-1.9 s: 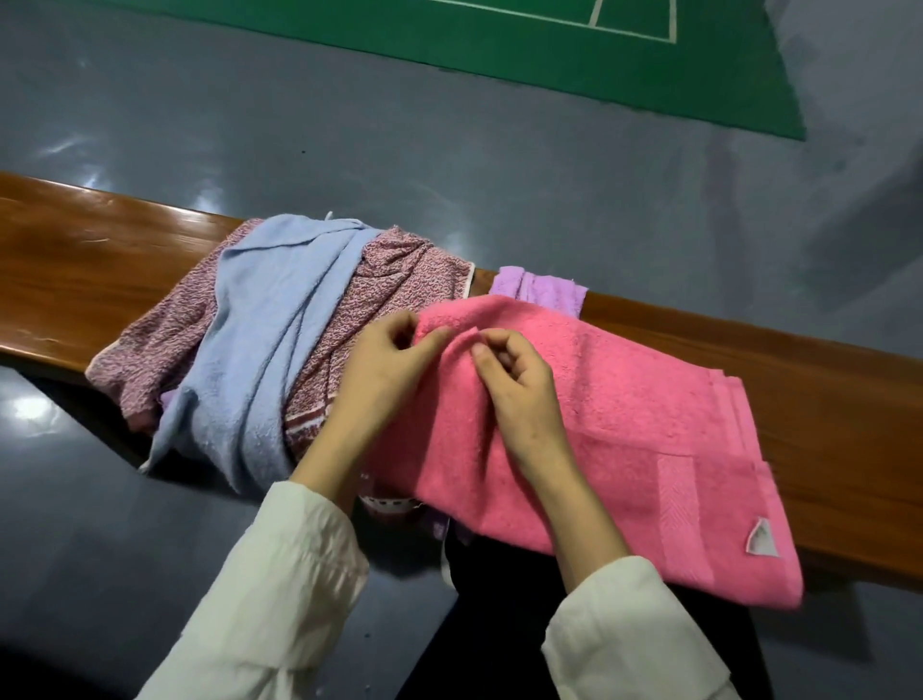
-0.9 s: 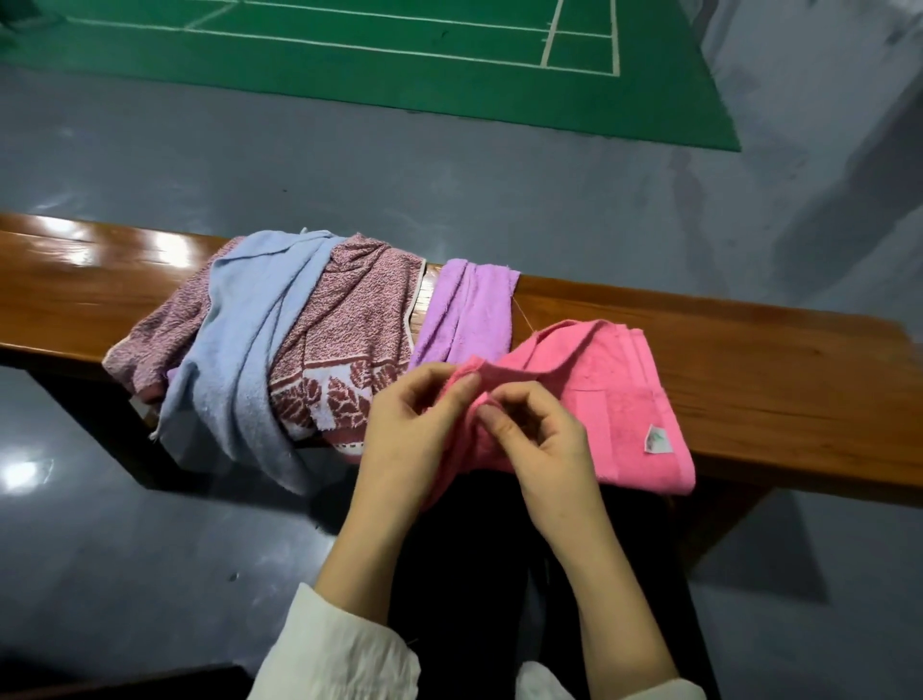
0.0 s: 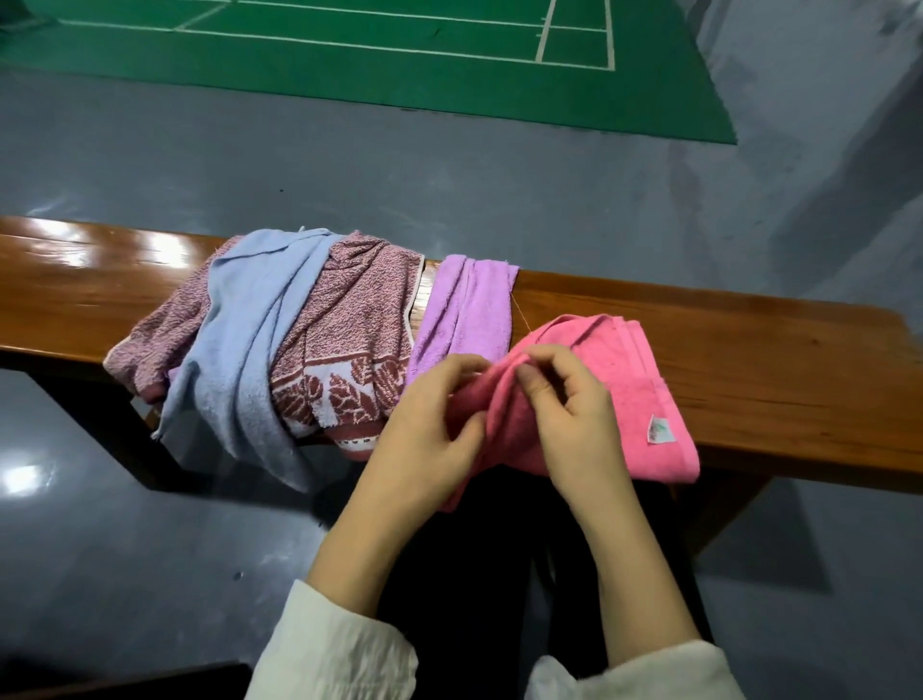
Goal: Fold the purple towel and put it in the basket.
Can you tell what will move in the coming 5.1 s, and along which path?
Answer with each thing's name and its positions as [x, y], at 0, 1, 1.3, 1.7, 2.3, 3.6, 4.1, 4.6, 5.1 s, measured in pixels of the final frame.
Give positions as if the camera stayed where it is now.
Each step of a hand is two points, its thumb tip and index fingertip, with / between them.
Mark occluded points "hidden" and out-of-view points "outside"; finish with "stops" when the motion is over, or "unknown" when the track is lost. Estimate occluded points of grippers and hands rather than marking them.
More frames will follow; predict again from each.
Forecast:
pink towel: [555, 397] [518, 385] [562, 326] [655, 269] outside [490, 350] [492, 351] [510, 372] [668, 393]
left hand: [485, 416]/[503, 373] [405, 366]/[366, 376] [435, 258]/[446, 246] outside outside [446, 289]/[447, 277] [459, 343]/[417, 343] [482, 333]/[474, 353] [614, 324]/[614, 322]
right hand: [513, 364]/[509, 363] [581, 298]/[568, 298] [697, 216]/[684, 218] outside outside [559, 279]/[555, 280] [527, 343]/[558, 356] [552, 340]/[547, 330] [762, 360]/[775, 333]

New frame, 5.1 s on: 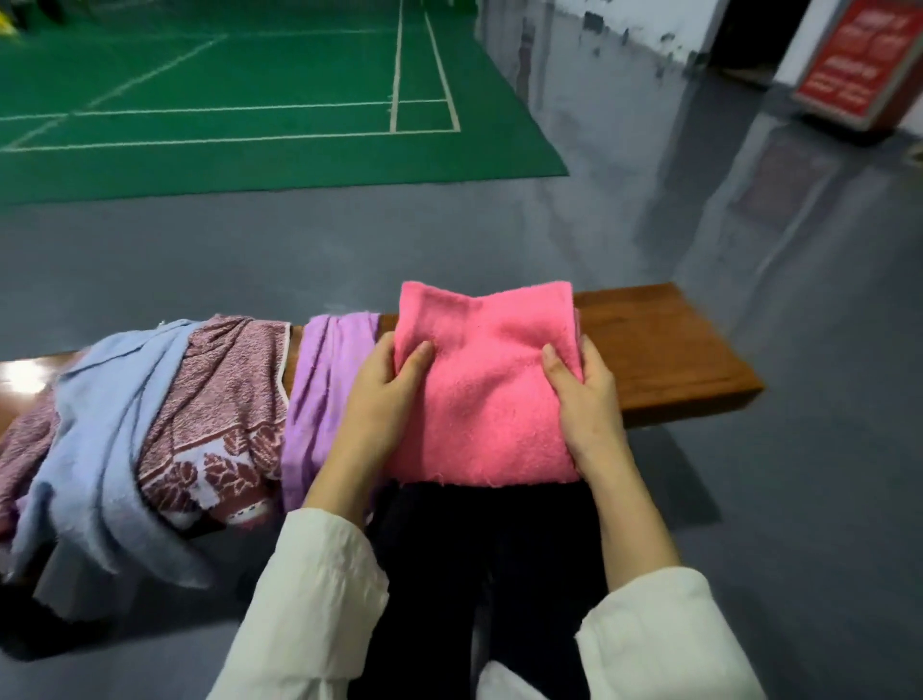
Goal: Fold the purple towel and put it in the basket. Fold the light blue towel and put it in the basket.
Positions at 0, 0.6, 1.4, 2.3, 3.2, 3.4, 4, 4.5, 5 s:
pink towel: [486, 387] outside outside outside outside outside outside outside hidden
left hand: [431, 343]/[433, 341] outside outside outside outside outside outside outside [585, 358]/[567, 358]
right hand: [543, 344]/[544, 322] outside outside outside outside outside outside outside [661, 358]/[650, 362]

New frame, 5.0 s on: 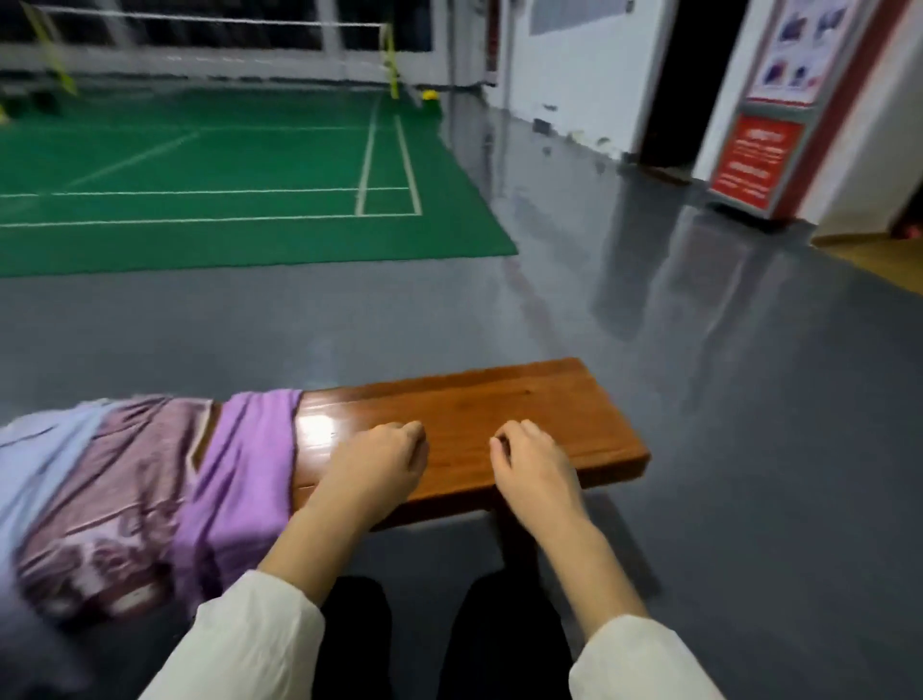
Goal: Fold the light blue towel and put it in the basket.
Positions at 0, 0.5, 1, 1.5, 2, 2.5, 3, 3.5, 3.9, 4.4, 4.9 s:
purple towel: [242, 483] [242, 483] [242, 483] [240, 481] [244, 474] [228, 468] [205, 487] [248, 478] [249, 521] [226, 487] [238, 490]
left hand: [432, 432]/[423, 432] [163, 502]/[157, 513] [113, 508]/[110, 516] [205, 457]/[191, 454] [187, 428]/[199, 432] [196, 415]/[222, 421] [92, 428]/[113, 422] [258, 485]/[259, 495] [209, 524]/[199, 534] [253, 511]/[250, 520] [216, 534]/[224, 526]
right hand: [495, 429]/[495, 432] [252, 457]/[263, 457] [210, 470]/[224, 470] [219, 449]/[250, 439] [258, 429]/[244, 433] [237, 452]/[204, 471] [298, 439]/[297, 448] [248, 517]/[261, 507] [276, 520]/[277, 524] [253, 504]/[226, 507] [245, 491]/[239, 497]

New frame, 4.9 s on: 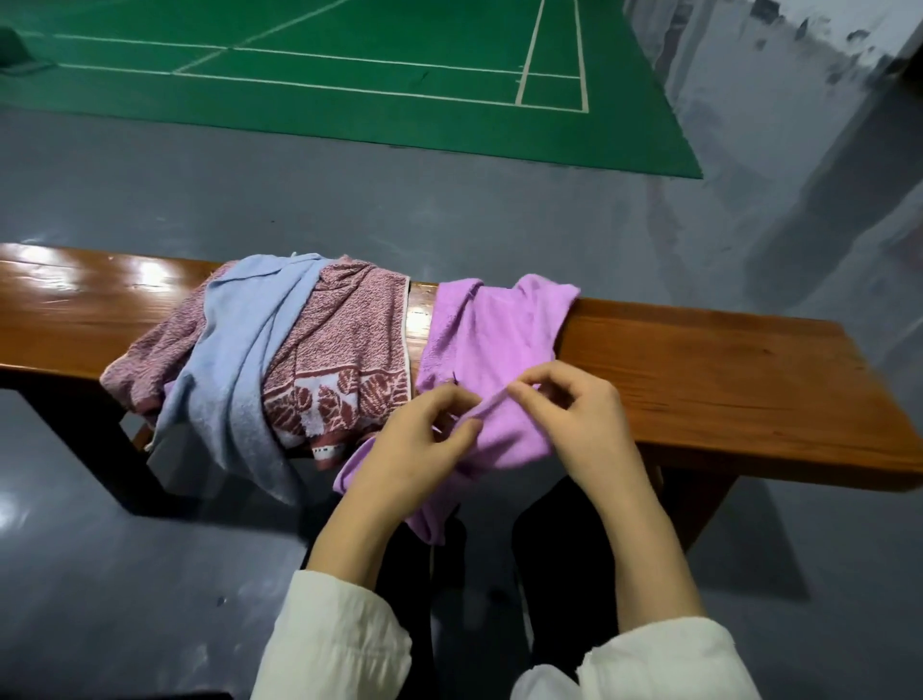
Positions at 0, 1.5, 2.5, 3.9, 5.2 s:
purple towel: [487, 382] [531, 407] [529, 417] [477, 455] [516, 467]
left hand: [482, 425]/[490, 419] [519, 416]/[495, 420] [496, 436]/[490, 443] [440, 394]/[430, 414] [538, 407]/[545, 373]
right hand: [511, 389]/[517, 396] [540, 439]/[547, 445] [494, 453]/[507, 455] [535, 439]/[557, 449] [558, 396]/[535, 385]

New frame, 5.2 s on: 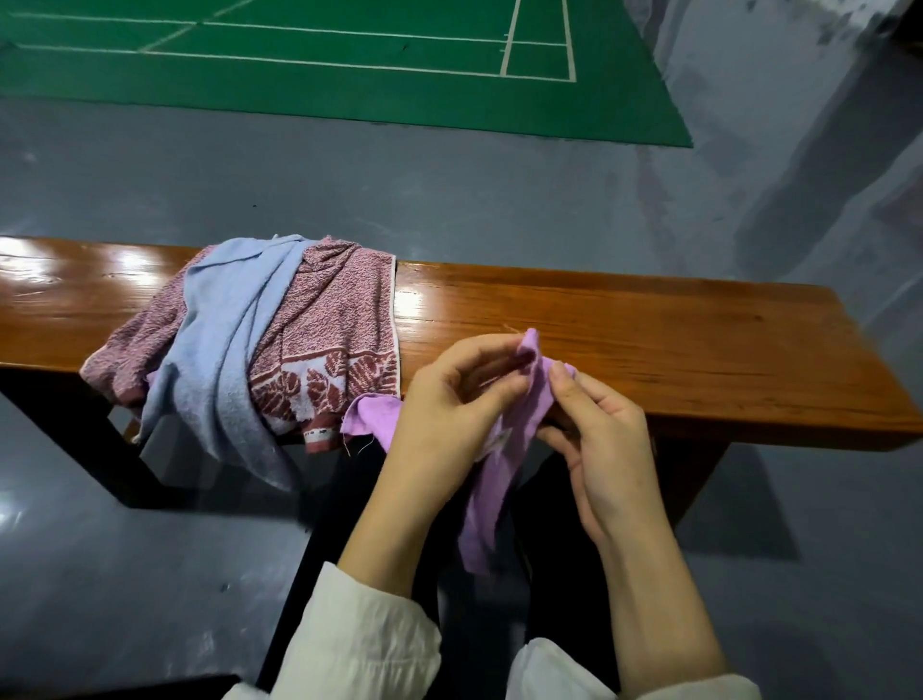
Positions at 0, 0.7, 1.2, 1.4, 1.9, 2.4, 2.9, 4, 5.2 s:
purple towel: [508, 440] [496, 457] [510, 452] [511, 451] [504, 460] [538, 414] [554, 403] [529, 341] [484, 367]
left hand: [528, 379]/[534, 343] [524, 382]/[525, 378] [540, 398]/[529, 398] [543, 395]/[523, 397] [541, 386]/[525, 394] [532, 388]/[519, 399] [458, 439]/[450, 446] [314, 205]/[304, 207] [343, 321]/[348, 338]
right hand: [548, 367]/[524, 357] [511, 410]/[511, 372] [546, 390]/[541, 360] [542, 395]/[545, 359] [509, 411]/[505, 403] [557, 282]/[545, 288] [655, 232]/[648, 245] [757, 170]/[740, 193] [632, 311]/[624, 319]

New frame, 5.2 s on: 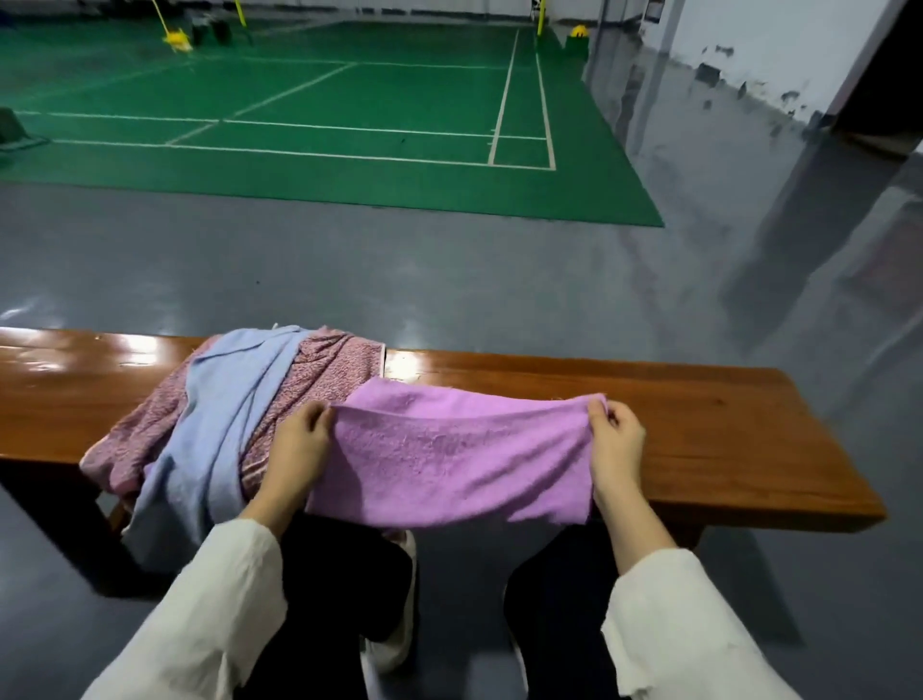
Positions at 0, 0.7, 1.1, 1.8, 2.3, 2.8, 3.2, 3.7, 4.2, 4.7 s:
purple towel: [461, 455] [506, 328] [490, 437] [497, 427] [500, 420] [496, 425] [504, 474] [500, 488] [514, 465] [533, 373]
left hand: [333, 411]/[336, 428] [329, 285]/[343, 303] [363, 430]/[367, 444] [412, 382]/[416, 390] [412, 359]/[398, 366] [431, 388]/[432, 387] [443, 448]/[454, 444] [469, 519]/[464, 492] [443, 510]/[429, 510] [426, 276]/[422, 248]
right hand: [595, 401]/[588, 409] [685, 306]/[676, 308] [633, 443]/[626, 435] [405, 391]/[408, 394] [427, 369]/[431, 373] [436, 406]/[433, 400] [444, 459]/[450, 428] [498, 436]/[499, 433] [544, 384]/[546, 381] [652, 262]/[655, 264]

